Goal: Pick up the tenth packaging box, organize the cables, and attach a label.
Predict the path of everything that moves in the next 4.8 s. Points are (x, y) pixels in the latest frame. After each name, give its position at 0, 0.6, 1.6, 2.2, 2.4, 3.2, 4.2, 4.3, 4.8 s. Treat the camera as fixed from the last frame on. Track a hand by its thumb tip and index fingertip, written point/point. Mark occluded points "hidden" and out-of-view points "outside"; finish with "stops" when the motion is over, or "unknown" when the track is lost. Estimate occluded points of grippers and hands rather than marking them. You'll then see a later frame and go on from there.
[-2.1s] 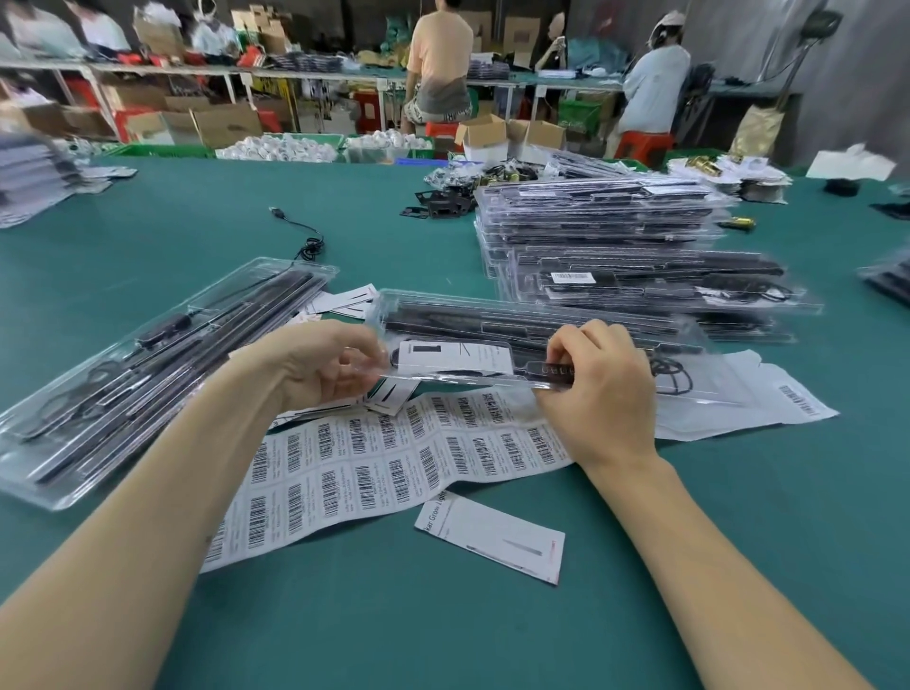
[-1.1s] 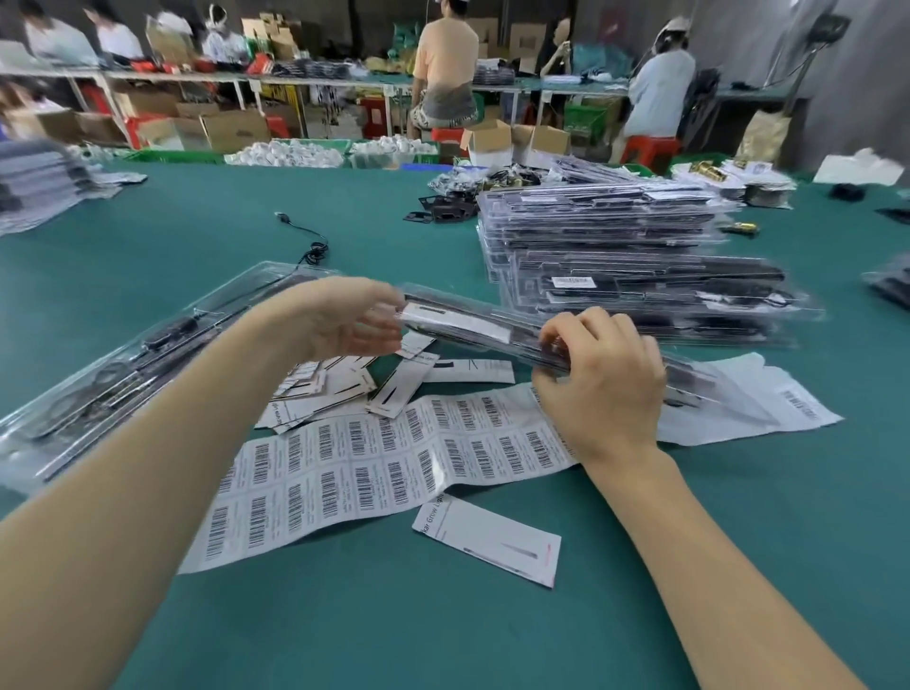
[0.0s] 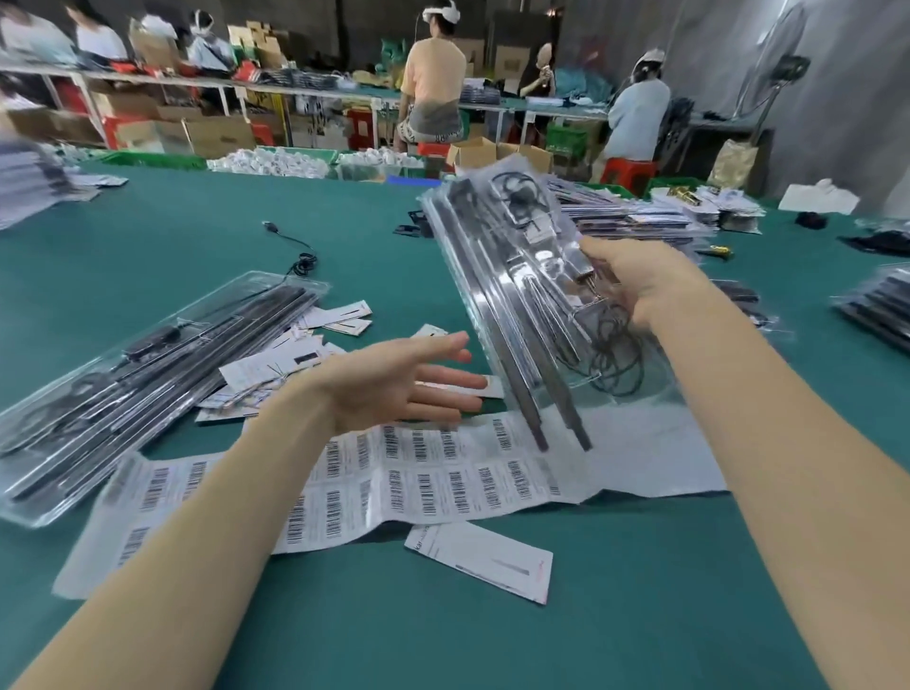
clear plastic blister pack with black rods: (537, 296) (556, 329) (655, 407) stops
long white barcode label sheet: (434, 469) (434, 469) (479, 501) (483, 509) (479, 509) (391, 427) (387, 446) stops
left hand: (470, 340)/(471, 362) (416, 326)/(401, 311) (501, 373)/(494, 370) (553, 529)/(519, 434) (544, 533)/(521, 436) (454, 383)/(451, 370) (472, 342)/(474, 348) stops
right hand: (569, 242)/(569, 261) (597, 343)/(599, 337) (549, 496)/(531, 454) (553, 481)/(549, 441) (563, 479)/(561, 441) (498, 409)/(488, 373) (497, 376)/(486, 366) stops

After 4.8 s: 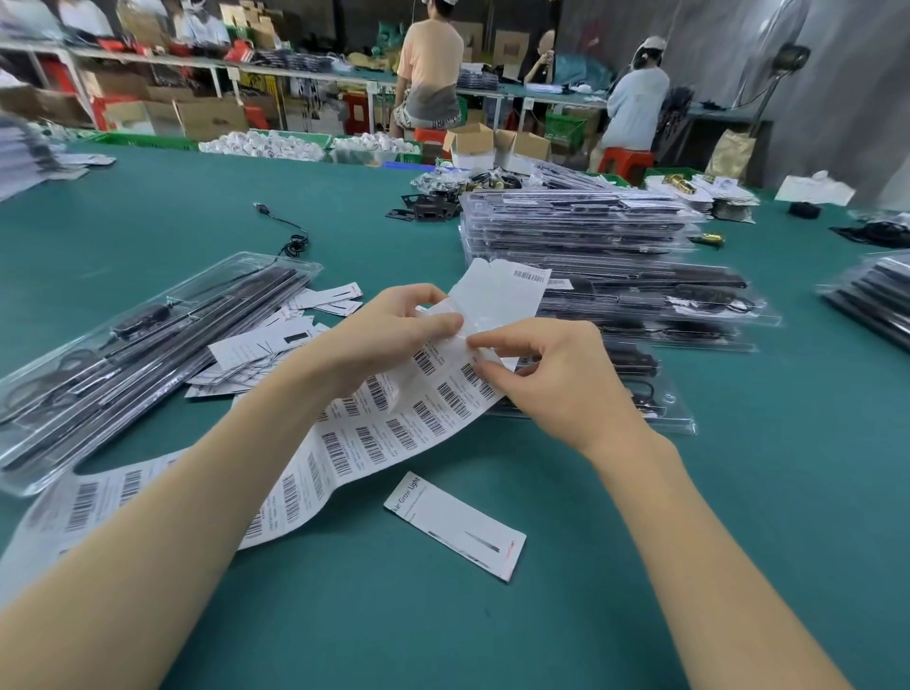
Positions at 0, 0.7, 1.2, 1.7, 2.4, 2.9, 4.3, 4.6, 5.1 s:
clear plastic blister pack with black rods: (637, 383) (637, 383) (637, 383) (637, 383) (543, 380) (554, 378) stops
long white barcode label sheet: (373, 423) (370, 425) (369, 440) (515, 475) stops
small white barcode sticker: (481, 356) (481, 354) (531, 313) (585, 319) (547, 337) (465, 337) (466, 372) stops
left hand: (459, 316)/(459, 323) (460, 316)/(460, 322) (469, 320)/(451, 306) (573, 422)/(571, 393) (459, 407)/(461, 365) (452, 330)/(450, 333) (448, 369)/(441, 374) stops
right hand: (481, 357)/(472, 339) (479, 358)/(475, 351) (539, 313)/(543, 310) (592, 313)/(597, 306) (559, 330)/(565, 335) (481, 327)/(488, 332) (477, 368)/(488, 371) stops

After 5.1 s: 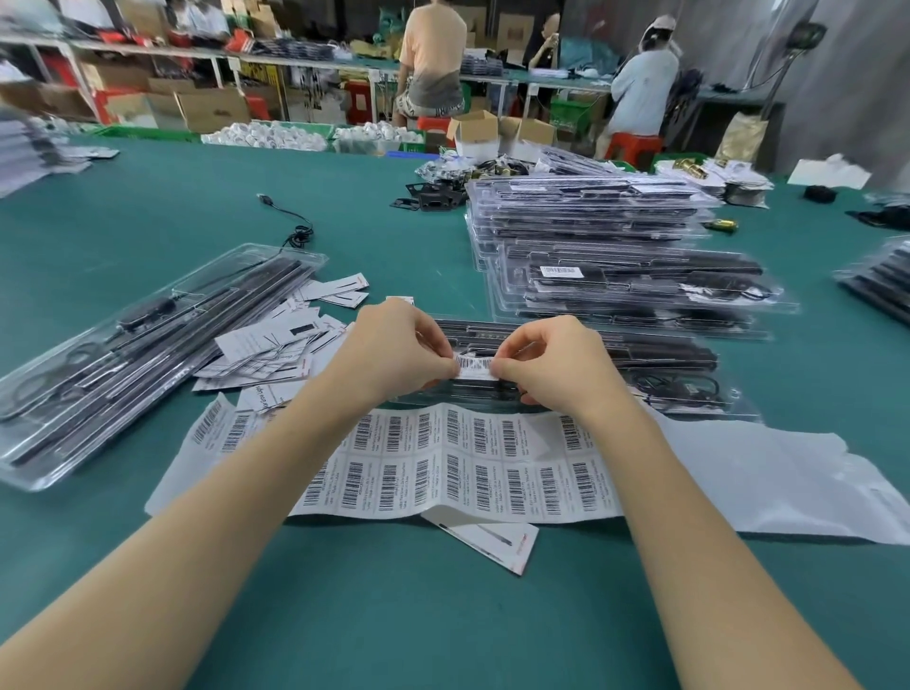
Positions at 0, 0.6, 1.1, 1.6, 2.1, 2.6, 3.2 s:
clear plastic blister pack with black rods: (569, 370) (569, 370) (569, 370) (577, 364) (597, 326) (640, 254) (639, 260)
small white barcode sticker: (475, 367) (472, 371) (471, 371) (481, 366) (509, 309) (543, 238) (555, 250)
left hand: (457, 361)/(452, 363) (452, 361)/(431, 354) (459, 389)/(462, 374) (424, 326)/(402, 344) (477, 293)/(455, 288) (511, 225)/(503, 238) (537, 241)/(477, 241)
right hand: (489, 361)/(496, 363) (498, 363)/(500, 353) (482, 377)/(477, 374) (489, 392)/(497, 362) (487, 351)/(504, 301) (557, 320)/(558, 320) (646, 283)/(612, 310)

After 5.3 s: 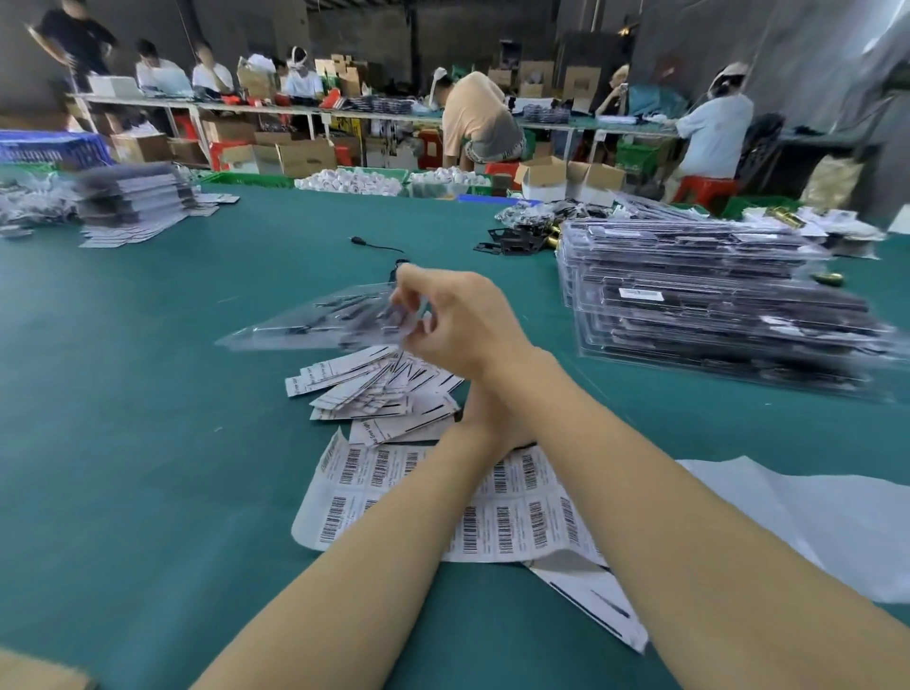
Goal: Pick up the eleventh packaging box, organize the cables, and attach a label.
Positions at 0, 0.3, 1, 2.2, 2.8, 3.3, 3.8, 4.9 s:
clear plastic blister pack with black rods: (334, 319) (546, 185) (638, 282) (598, 334) (538, 369) (497, 372) (516, 391) (518, 421)
black USB cable: (400, 269) (394, 276) (389, 282) hidden hidden (692, 394) (639, 475) (626, 544)
right hand: (411, 324)/(415, 311) (566, 253)/(577, 255) (720, 362)/(730, 366) (705, 290)/(702, 292) (712, 358)/(669, 354) (630, 410)/(599, 377) (716, 371)/(710, 371) (559, 421)/(560, 430)

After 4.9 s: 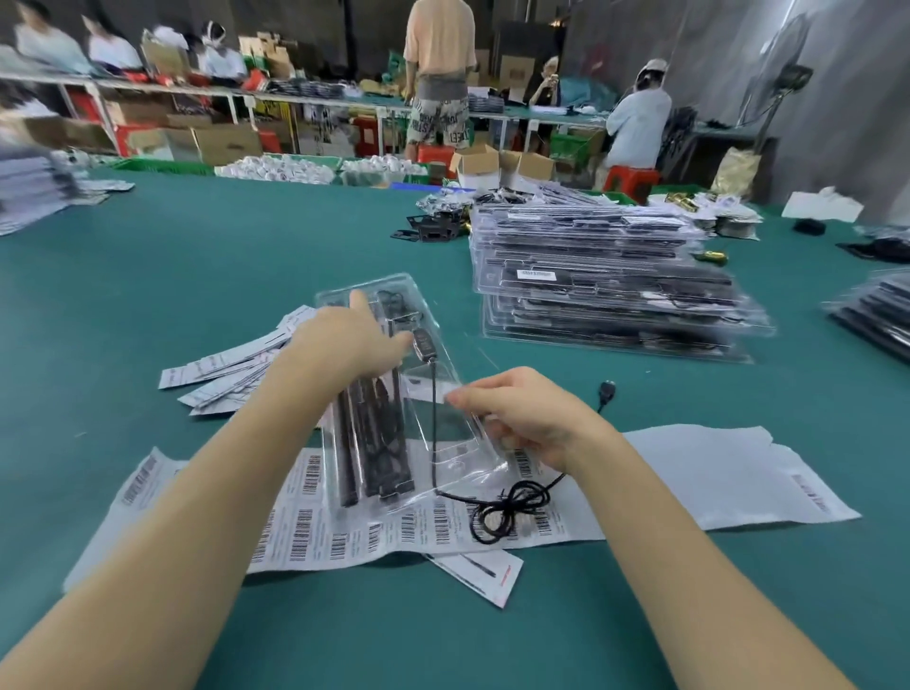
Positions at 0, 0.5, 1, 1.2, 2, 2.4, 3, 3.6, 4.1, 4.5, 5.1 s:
clear plastic blister pack with black rods: (398, 401) (555, 311) (548, 350) (551, 344) (551, 344) (551, 344) (551, 344) (551, 344) (551, 344) (551, 344) (557, 353)
black USB cable: (509, 509) (509, 509) (408, 466) (444, 424) (409, 348) (403, 356) (452, 390) (428, 369) (456, 402) (451, 389) (443, 432)
left hand: (407, 331)/(350, 295) (445, 327)/(429, 312) (423, 361)/(411, 326) (446, 410)/(448, 407) (412, 357)/(431, 388) (400, 367)/(419, 354) (446, 418)/(440, 397) (411, 374)/(411, 367) (424, 413)/(437, 394) (428, 394)/(434, 377) (413, 425)/(430, 416)
right hand: (446, 399)/(451, 408) (508, 391)/(511, 383) (426, 485)/(426, 453) (445, 428)/(437, 419) (404, 369)/(415, 369) (426, 409)/(422, 399) (426, 351)/(407, 349) (437, 410)/(429, 399) (437, 372)/(433, 375) (437, 407)/(424, 376) (450, 442)/(430, 411)

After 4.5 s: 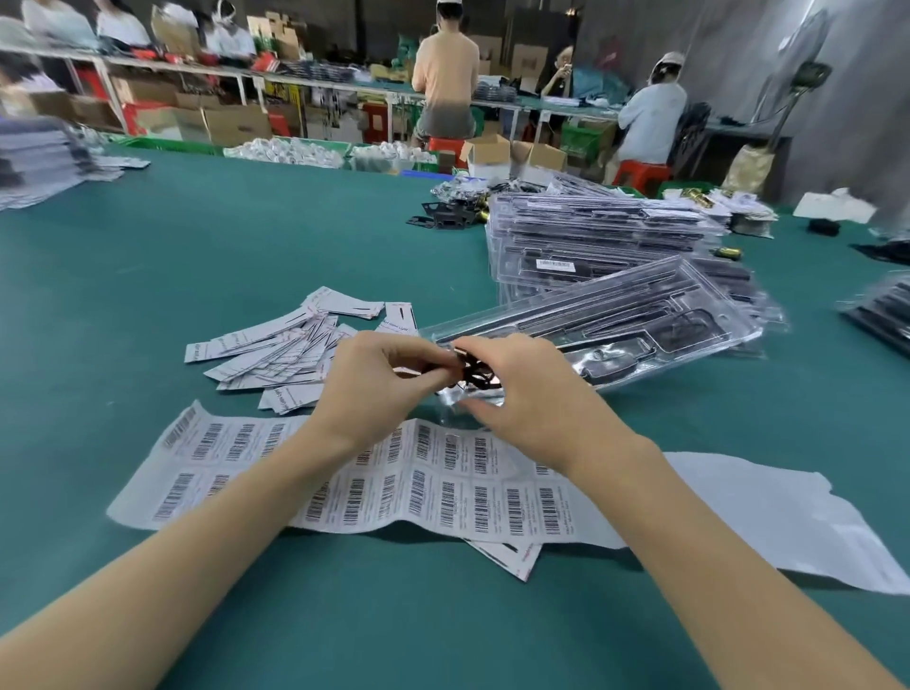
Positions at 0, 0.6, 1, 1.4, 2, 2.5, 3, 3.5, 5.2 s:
black USB cable: (472, 373) (463, 414) (466, 429) (463, 439) (468, 451) (467, 453) (475, 447) (478, 450) (486, 452)
left hand: (452, 376)/(459, 359) (436, 406)/(452, 398) (447, 394)/(452, 388) (447, 401)/(460, 395) (455, 406)/(468, 411) (464, 420)/(475, 424) (483, 420)/(481, 418) (468, 419)/(477, 428) unknown
right hand: (461, 388)/(448, 358) (472, 423)/(454, 392) (479, 437)/(467, 411) (485, 449)/(470, 423) (483, 458)/(466, 428) (482, 460)/(469, 436) (486, 455)/(474, 431) (490, 457)/(476, 436) (494, 460)/(479, 440)

